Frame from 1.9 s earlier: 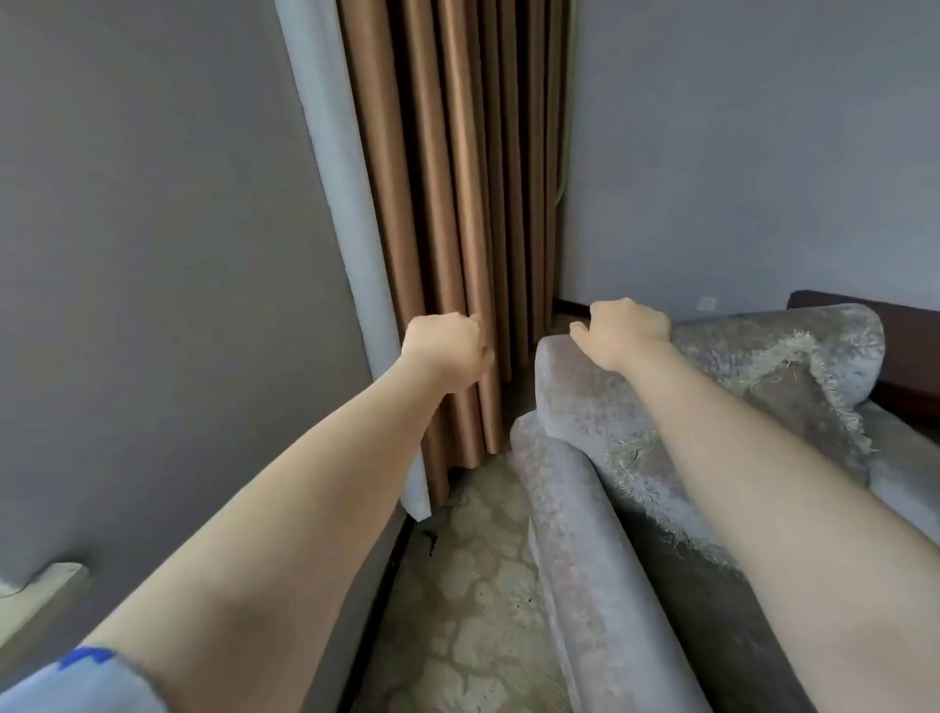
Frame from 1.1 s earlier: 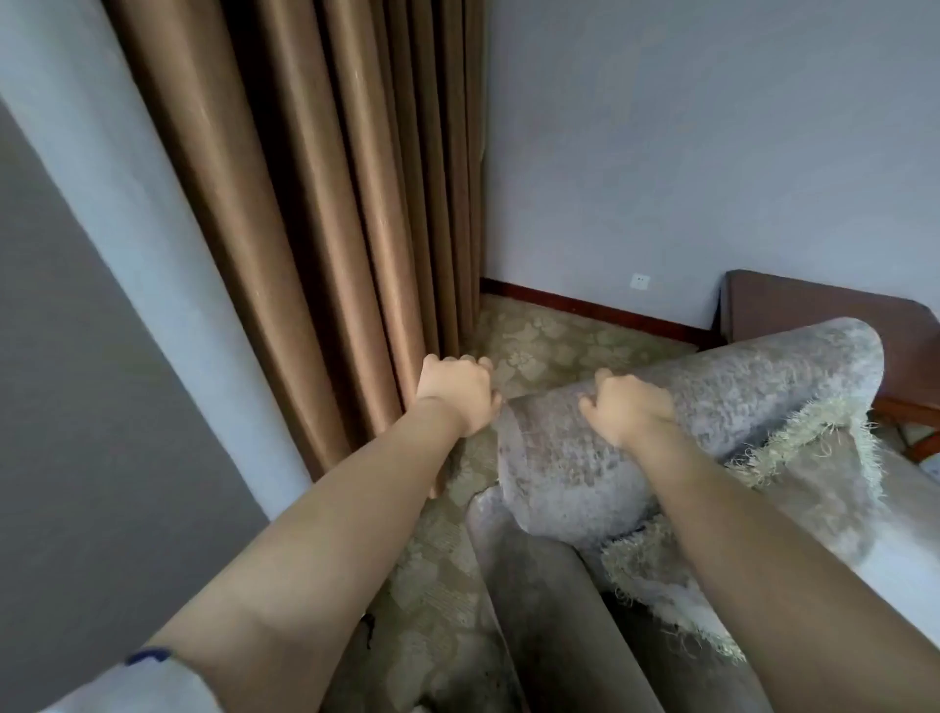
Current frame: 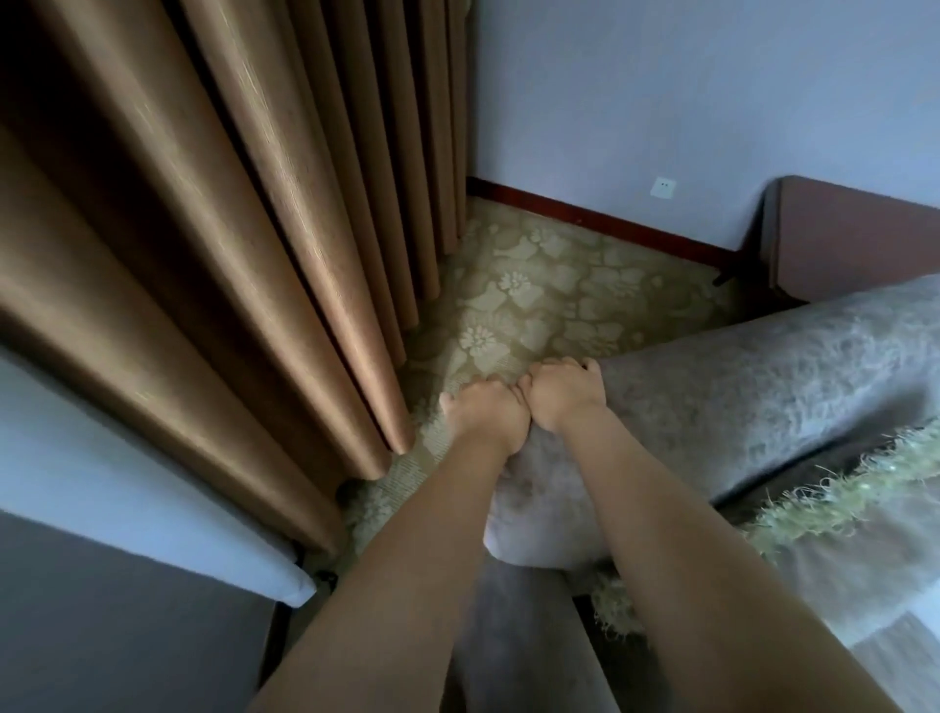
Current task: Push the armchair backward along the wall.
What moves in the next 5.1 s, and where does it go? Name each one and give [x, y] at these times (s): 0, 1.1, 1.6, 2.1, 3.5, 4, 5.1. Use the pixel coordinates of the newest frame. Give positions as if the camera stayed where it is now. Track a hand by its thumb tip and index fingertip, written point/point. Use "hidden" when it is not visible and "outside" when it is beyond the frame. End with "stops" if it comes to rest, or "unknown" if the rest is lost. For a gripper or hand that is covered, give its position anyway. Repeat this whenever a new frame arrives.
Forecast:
grey velvet armchair: [712, 478] [674, 493] [686, 500] [699, 542] [676, 564] [653, 591] [655, 609]
left hand: [508, 376]/[499, 396] [489, 384]/[482, 391] [491, 394]/[485, 412] [472, 439]/[466, 446] [458, 456]/[451, 466] [422, 492]/[421, 504] [418, 521]/[419, 526]
right hand: [518, 371]/[529, 383] [505, 380]/[515, 398] [505, 383]/[514, 397] [485, 427]/[498, 429] [474, 430]/[482, 440] [436, 467]/[453, 481] [432, 486]/[444, 494]

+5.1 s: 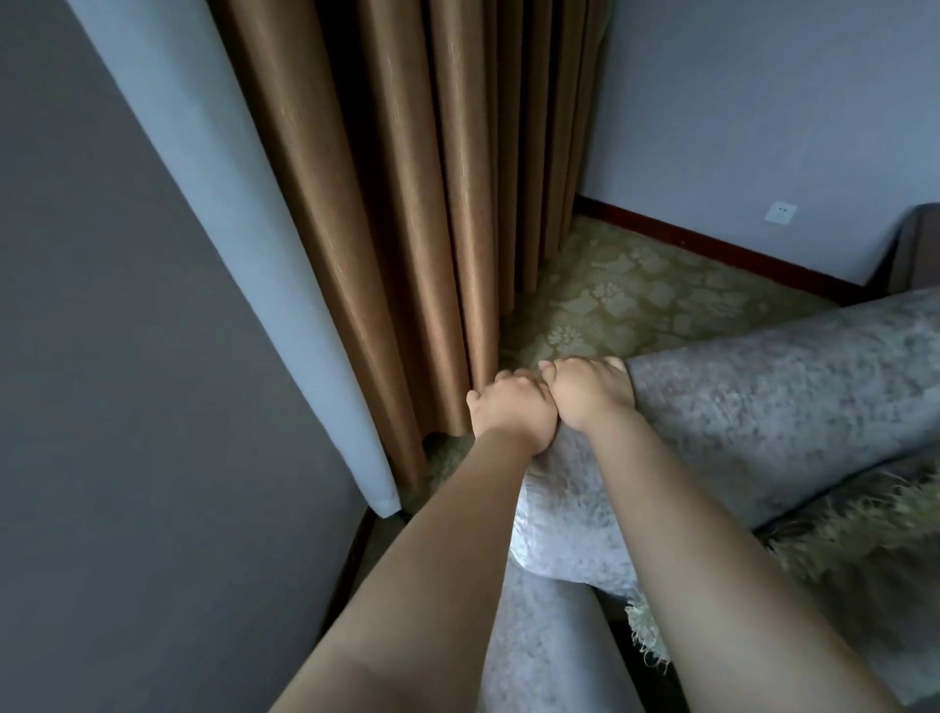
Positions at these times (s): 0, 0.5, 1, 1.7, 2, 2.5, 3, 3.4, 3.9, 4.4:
grey velvet armchair: [734, 500] [723, 562] [689, 542] [737, 625] [716, 677] [665, 642] [715, 668] outside outside outside
left hand: [535, 371]/[530, 390] [488, 435]/[488, 450] [488, 423]/[484, 441] [473, 475]/[473, 493] [449, 520]/[450, 539] [444, 500]/[445, 520] [448, 514]/[452, 540] [412, 625]/[418, 647] [389, 658]/[398, 662] [387, 637]/[392, 677]
right hand: [546, 357]/[551, 377] [504, 408]/[515, 431] [501, 397]/[512, 423] [492, 453]/[505, 459] [468, 494]/[485, 504] [465, 481]/[483, 509] [463, 493]/[480, 497] [437, 582]/[457, 577] [434, 593]/[448, 633] [421, 594]/[437, 614]

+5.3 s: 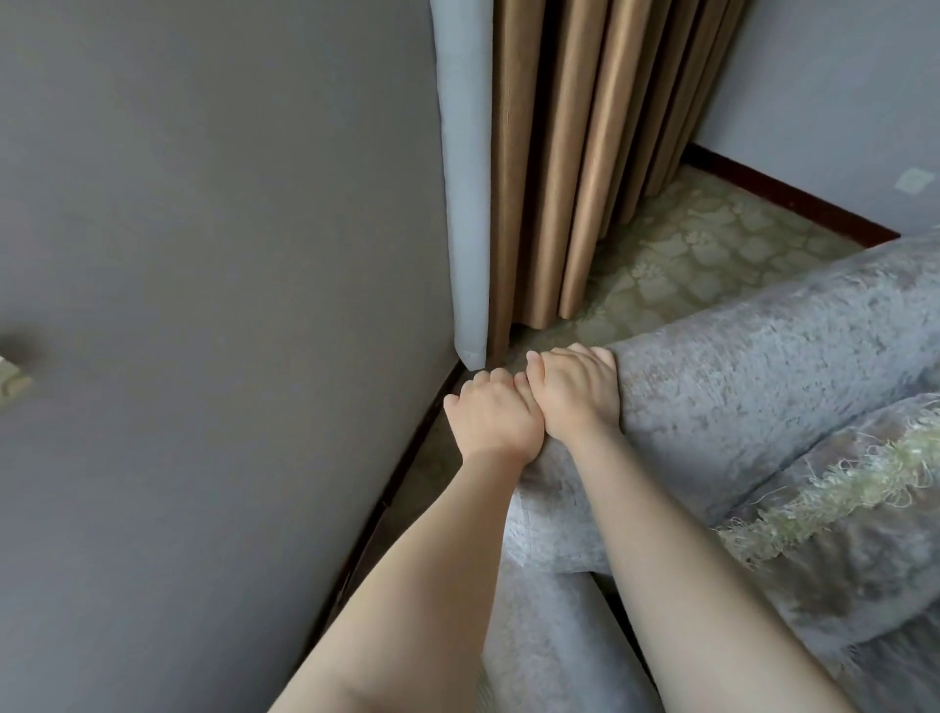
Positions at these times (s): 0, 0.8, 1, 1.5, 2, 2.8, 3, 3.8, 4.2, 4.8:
grey velvet armchair: [712, 485] [739, 503] [753, 537] [732, 598] [685, 556] [758, 699] [725, 694] [746, 703] outside outside
left hand: [513, 372]/[510, 400] [515, 379]/[513, 408] [506, 415]/[505, 446] [477, 469]/[481, 505] [465, 444]/[467, 475] [447, 572]/[454, 614] [438, 570]/[446, 615] [448, 568]/[452, 600] outside outside
right hand: [537, 352]/[543, 385] [533, 365]/[536, 377] [528, 395]/[530, 407] [503, 443]/[511, 461] [497, 416]/[505, 449] [475, 534]/[484, 540] [471, 520]/[482, 541] [463, 536]/[479, 530] [446, 667]/[464, 644] [442, 621]/[457, 644]

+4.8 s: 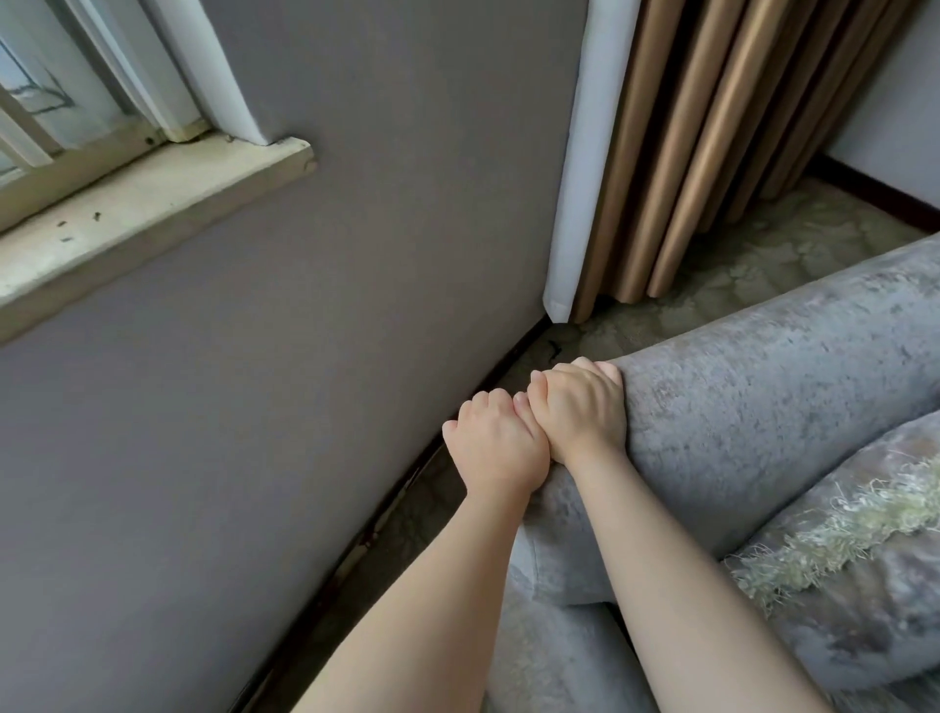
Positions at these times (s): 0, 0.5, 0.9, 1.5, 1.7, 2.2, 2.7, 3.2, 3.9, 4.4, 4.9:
grey velvet armchair: [720, 512] [752, 531] [793, 601] [740, 633] [730, 622] [807, 655] outside outside outside outside outside
left hand: [513, 394]/[511, 425] [514, 395]/[512, 428] [500, 465]/[502, 499] [471, 498]/[474, 535] [477, 490]/[472, 496] [483, 516]/[487, 548] [455, 630]/[462, 666] [443, 592]/[446, 627] [446, 665]/[454, 690] outside [398, 696]/[406, 699]
right hand: [540, 373]/[544, 402] [538, 377]/[539, 394] [530, 437]/[529, 442] [507, 461]/[514, 489] [504, 452]/[512, 481] [511, 482]/[516, 475] [482, 579]/[495, 570] [492, 557]/[502, 594] [484, 611]/[494, 589] [448, 679]/[467, 666] [429, 639]/[448, 644]

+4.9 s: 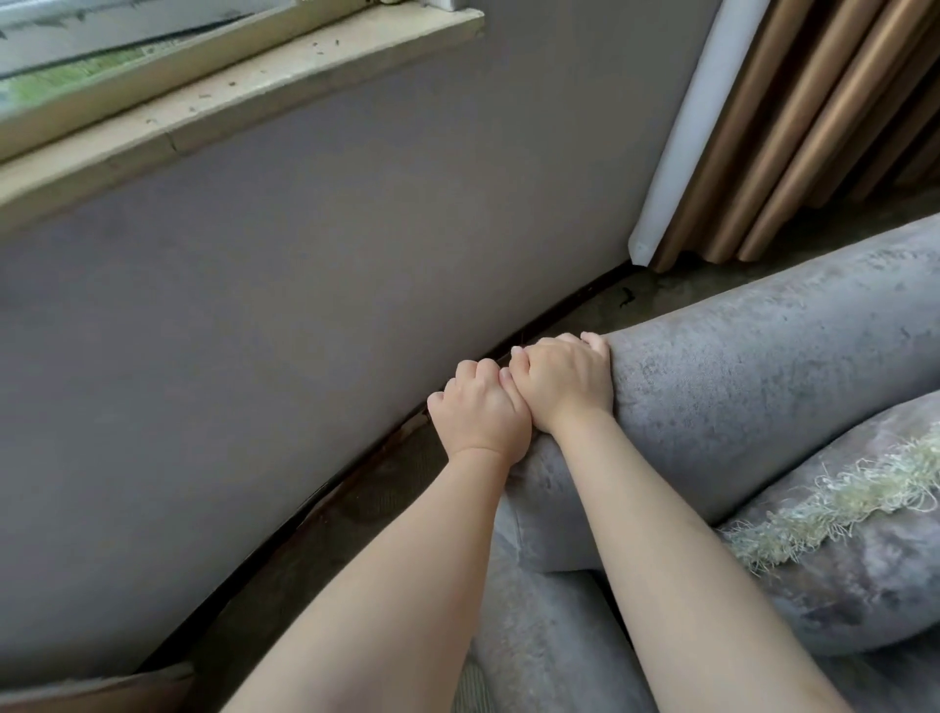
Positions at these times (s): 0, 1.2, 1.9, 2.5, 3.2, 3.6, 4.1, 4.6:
grey velvet armchair: [709, 492] [696, 589] [744, 607] outside [691, 676] [728, 694] outside outside
left hand: [497, 367]/[496, 388] [457, 455]/[457, 482] [466, 462]/[466, 493] [431, 591]/[443, 607] [413, 543]/[414, 542] [415, 563]/[421, 587] [414, 665]/[424, 683] [385, 631]/[396, 642]
right hand: [522, 346]/[527, 371] [496, 420]/[503, 451] [494, 434]/[500, 438] [474, 545]/[482, 544] [436, 509]/[458, 527] [441, 527]/[459, 519] [449, 599]/[473, 587] [431, 563]/[449, 587]

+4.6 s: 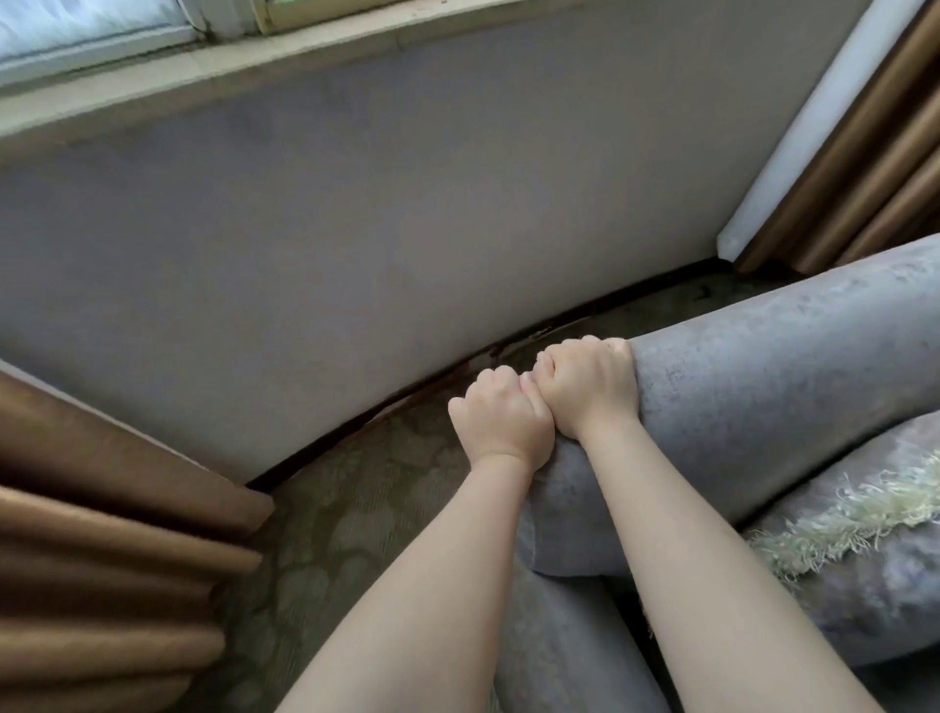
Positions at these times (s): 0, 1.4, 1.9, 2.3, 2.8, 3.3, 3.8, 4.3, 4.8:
grey velvet armchair: [730, 500] [762, 617] [720, 593] [780, 606] outside outside outside outside outside
left hand: [519, 374]/[516, 399] [492, 472]/[490, 494] [486, 456]/[485, 477] [491, 464]/[489, 489] [464, 595]/[466, 616] [451, 574]/[451, 585] [443, 566]/[448, 591] outside outside
right hand: [551, 353]/[556, 381] [522, 439]/[531, 449] [527, 427]/[532, 456] [520, 436]/[526, 432] [495, 551]/[509, 537] [493, 544]/[508, 556] [486, 535]/[497, 537] [470, 699]/[480, 653] [466, 707]/[482, 698]

